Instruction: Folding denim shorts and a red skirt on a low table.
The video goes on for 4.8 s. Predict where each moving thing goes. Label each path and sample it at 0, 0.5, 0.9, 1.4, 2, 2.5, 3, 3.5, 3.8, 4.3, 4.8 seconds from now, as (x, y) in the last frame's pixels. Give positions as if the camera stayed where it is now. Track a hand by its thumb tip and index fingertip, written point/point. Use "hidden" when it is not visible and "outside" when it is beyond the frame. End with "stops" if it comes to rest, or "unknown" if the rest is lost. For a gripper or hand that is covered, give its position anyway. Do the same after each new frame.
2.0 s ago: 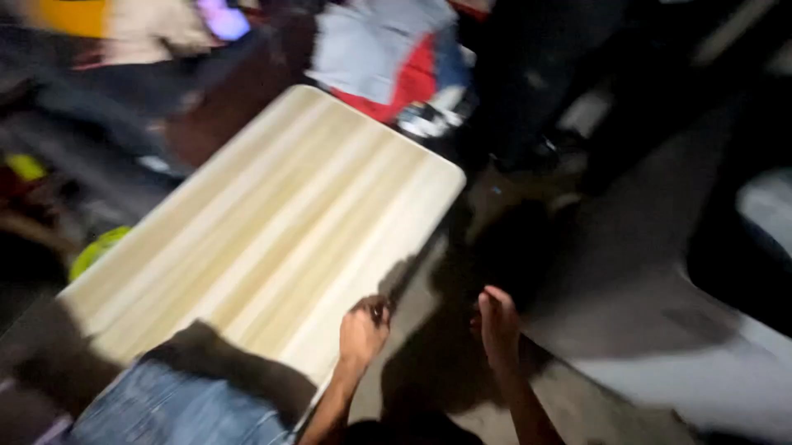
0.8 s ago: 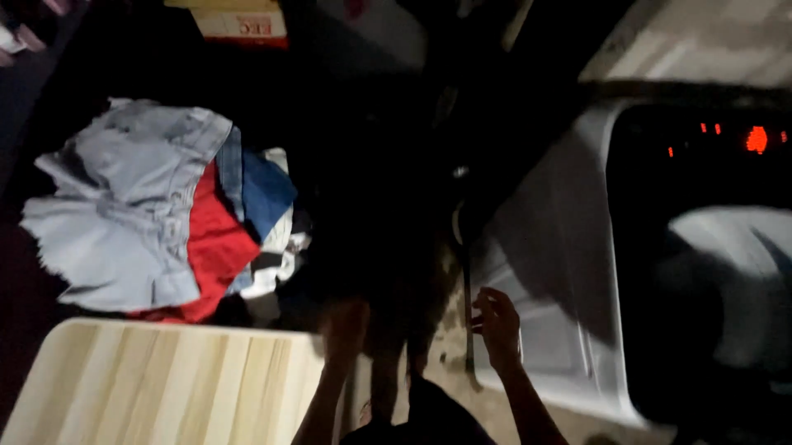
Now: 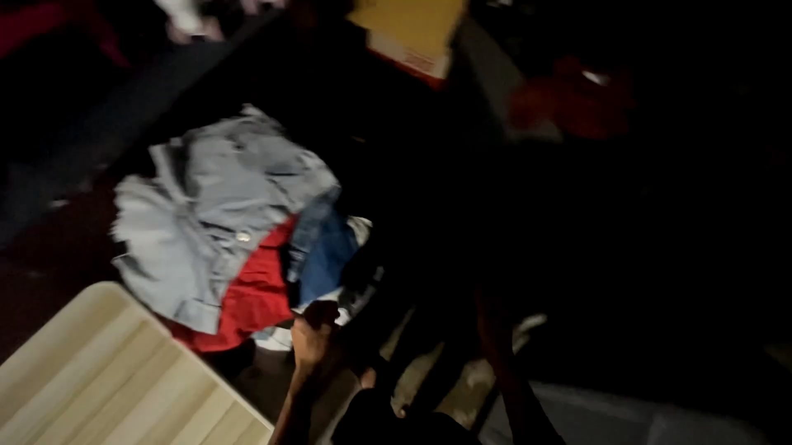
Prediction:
light blue frayed denim shorts: (217, 216) (217, 216) (217, 216) (253, 195) (264, 191) (225, 201) (254, 348) outside outside outside outside
left hand: (324, 315)/(333, 309) (290, 293)/(289, 294) (266, 292)/(267, 294) (235, 279)/(217, 297) (206, 292)/(213, 299) (192, 302)/(164, 292) outside outside outside outside outside
right hand: (472, 286)/(471, 289) (389, 204)/(387, 201) (355, 176)/(354, 175) (337, 169)/(348, 163) (332, 141)/(346, 128) (300, 157)/(279, 143) (221, 227)/(216, 231) outside outside outside outside

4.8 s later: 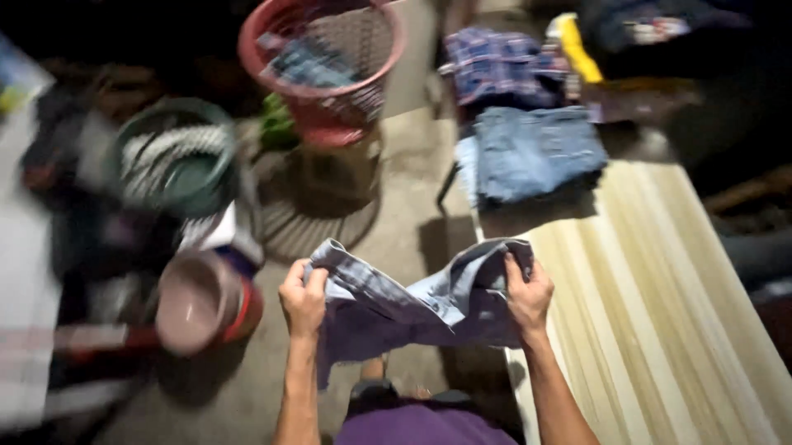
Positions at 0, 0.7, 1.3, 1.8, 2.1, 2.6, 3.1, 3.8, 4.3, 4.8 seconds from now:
light blue frayed denim shorts: (415, 303) (563, 284) (687, 299) (675, 304) (677, 305) (654, 306) (654, 308) (647, 308) stops
left hand: (321, 268)/(320, 263) (553, 193)/(560, 185) (566, 218)/(575, 223) (577, 285)/(593, 285) (585, 284)/(595, 283) (580, 286)/(593, 286) (584, 289)/(590, 289) (578, 288)/(585, 289) (571, 291)/(583, 288) (597, 298)/(599, 286)
right hand: (509, 257)/(510, 256) (687, 363)/(677, 365) (668, 440)/(669, 417) (604, 334)/(620, 330) (616, 332)/(627, 326) (586, 327)/(575, 334) (590, 322)/(580, 322) (587, 325)/(579, 327) (580, 324)/(574, 328) (574, 320)/(569, 324)

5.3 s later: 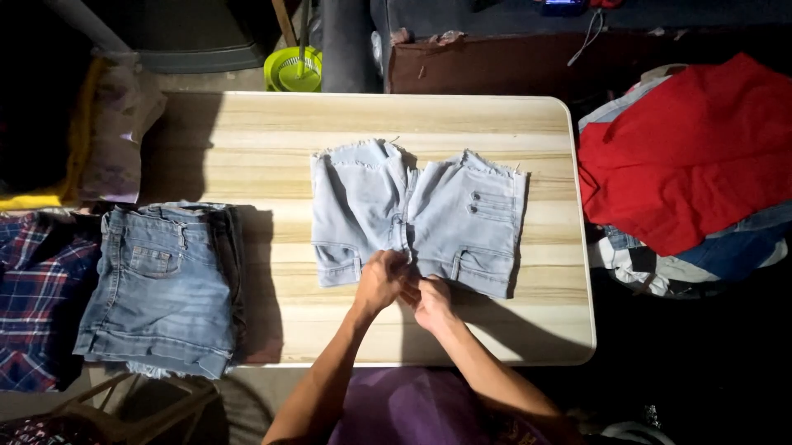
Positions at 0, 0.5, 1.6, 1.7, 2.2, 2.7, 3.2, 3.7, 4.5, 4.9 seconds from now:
light blue frayed denim shorts: (416, 219) (417, 220) (413, 222) (414, 223) (414, 220) (410, 224) (405, 221) (416, 241) (399, 227) (381, 168)
left hand: (405, 269)/(403, 257) (400, 271)/(404, 260) (395, 265)/(399, 269) (394, 269)/(395, 262) (335, 275)/(329, 251) (315, 291)/(301, 265) (336, 296)/(321, 295) (392, 281)/(388, 293) (342, 226)/(347, 230) (318, 228)/(318, 217)
right hand: (411, 272)/(413, 273) (418, 272)/(419, 272) (406, 272)/(411, 268) (413, 273)/(418, 266) (434, 281)/(444, 270) (464, 292)/(473, 286) (420, 262)/(428, 243) (429, 253)/(443, 248) (447, 193)/(448, 199) (481, 189)/(487, 197)

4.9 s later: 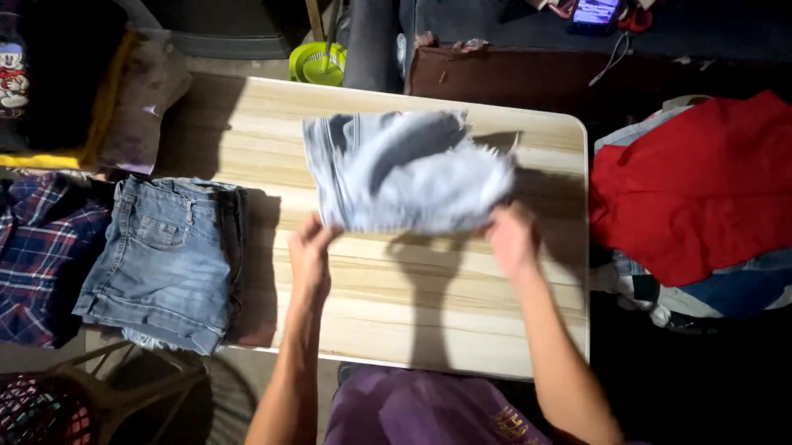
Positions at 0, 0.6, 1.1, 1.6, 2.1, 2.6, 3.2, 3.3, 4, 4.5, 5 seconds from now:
light blue frayed denim shorts: (406, 176) (403, 269) (396, 273) (380, 271) (361, 314) (348, 351) (259, 370) (253, 399) outside (11, 342) (89, 292)
stack of folded blue denim shorts: (163, 262) (163, 262) (163, 262) (163, 262) (163, 262) (163, 262) (163, 262) (163, 262) (163, 262) (163, 262) (146, 311)
left hand: (337, 228)/(338, 217) (351, 285)/(344, 294) (327, 278)/(325, 283) (359, 302)/(313, 313) (300, 308)/(265, 323) (294, 364)/(288, 358) outside/(224, 426) outside outside outside (46, 271)/(20, 249)
right hand: (502, 208)/(507, 216) (460, 294)/(471, 297) (473, 314)/(482, 311) (412, 250)/(415, 226) (381, 282)/(396, 268) (368, 322)/(363, 304) (314, 342)/(300, 340) (297, 350)/(283, 349) (142, 431)/(141, 392) (86, 312)/(92, 289) (111, 276)/(179, 263)

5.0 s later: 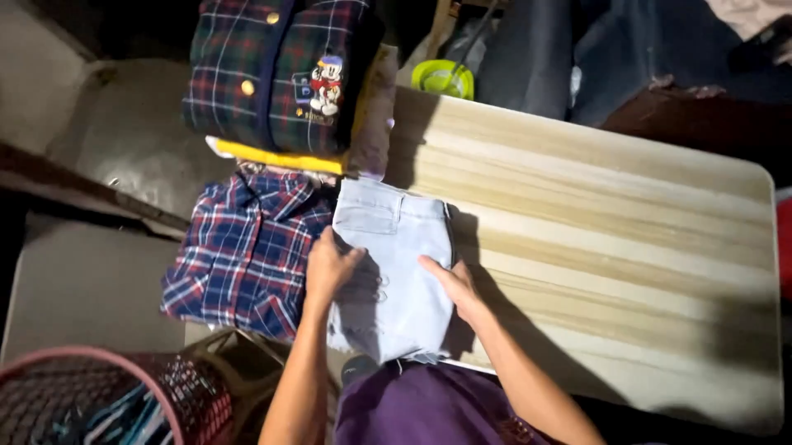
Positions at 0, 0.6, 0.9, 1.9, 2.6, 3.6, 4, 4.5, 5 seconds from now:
light blue frayed denim shorts: (391, 272) (397, 275) (398, 284) (439, 308) (266, 312) (153, 269) (169, 268) (163, 264) (153, 274)
stack of folded blue denim shorts: (413, 293) (398, 352) (428, 361) (486, 377) (382, 382) (206, 370) (218, 362) (210, 358) (212, 370)
left hand: (362, 248)/(330, 226) (371, 261)/(344, 241) (363, 253)/(358, 257) (390, 275)/(389, 271) (183, 286)/(204, 269) (116, 216)/(154, 220) (147, 216)/(168, 223) (133, 215)/(136, 203) (250, 252)/(249, 241)
right hand: (423, 259)/(450, 251) (436, 263)/(441, 267) (446, 252)/(436, 270) (485, 259)/(461, 267) (339, 231)/(311, 234) (253, 238)/(256, 244) (258, 237)/(250, 243) (265, 242)/(292, 242) (387, 309)/(395, 297)

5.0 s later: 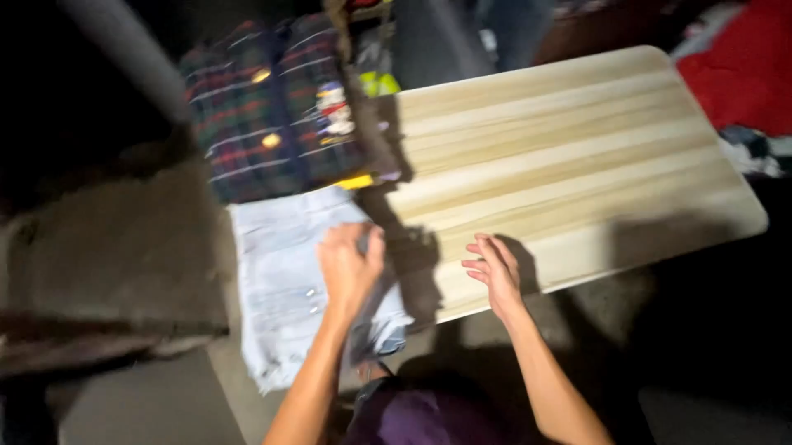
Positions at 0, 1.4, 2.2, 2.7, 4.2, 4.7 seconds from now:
red skirt: (742, 80) (742, 80) (742, 80) (742, 80) (788, 71) (790, 75)
left hand: (375, 231)/(366, 225) outside/(786, 278) outside outside outside outside
right hand: (483, 240)/(477, 235) outside outside outside outside outside

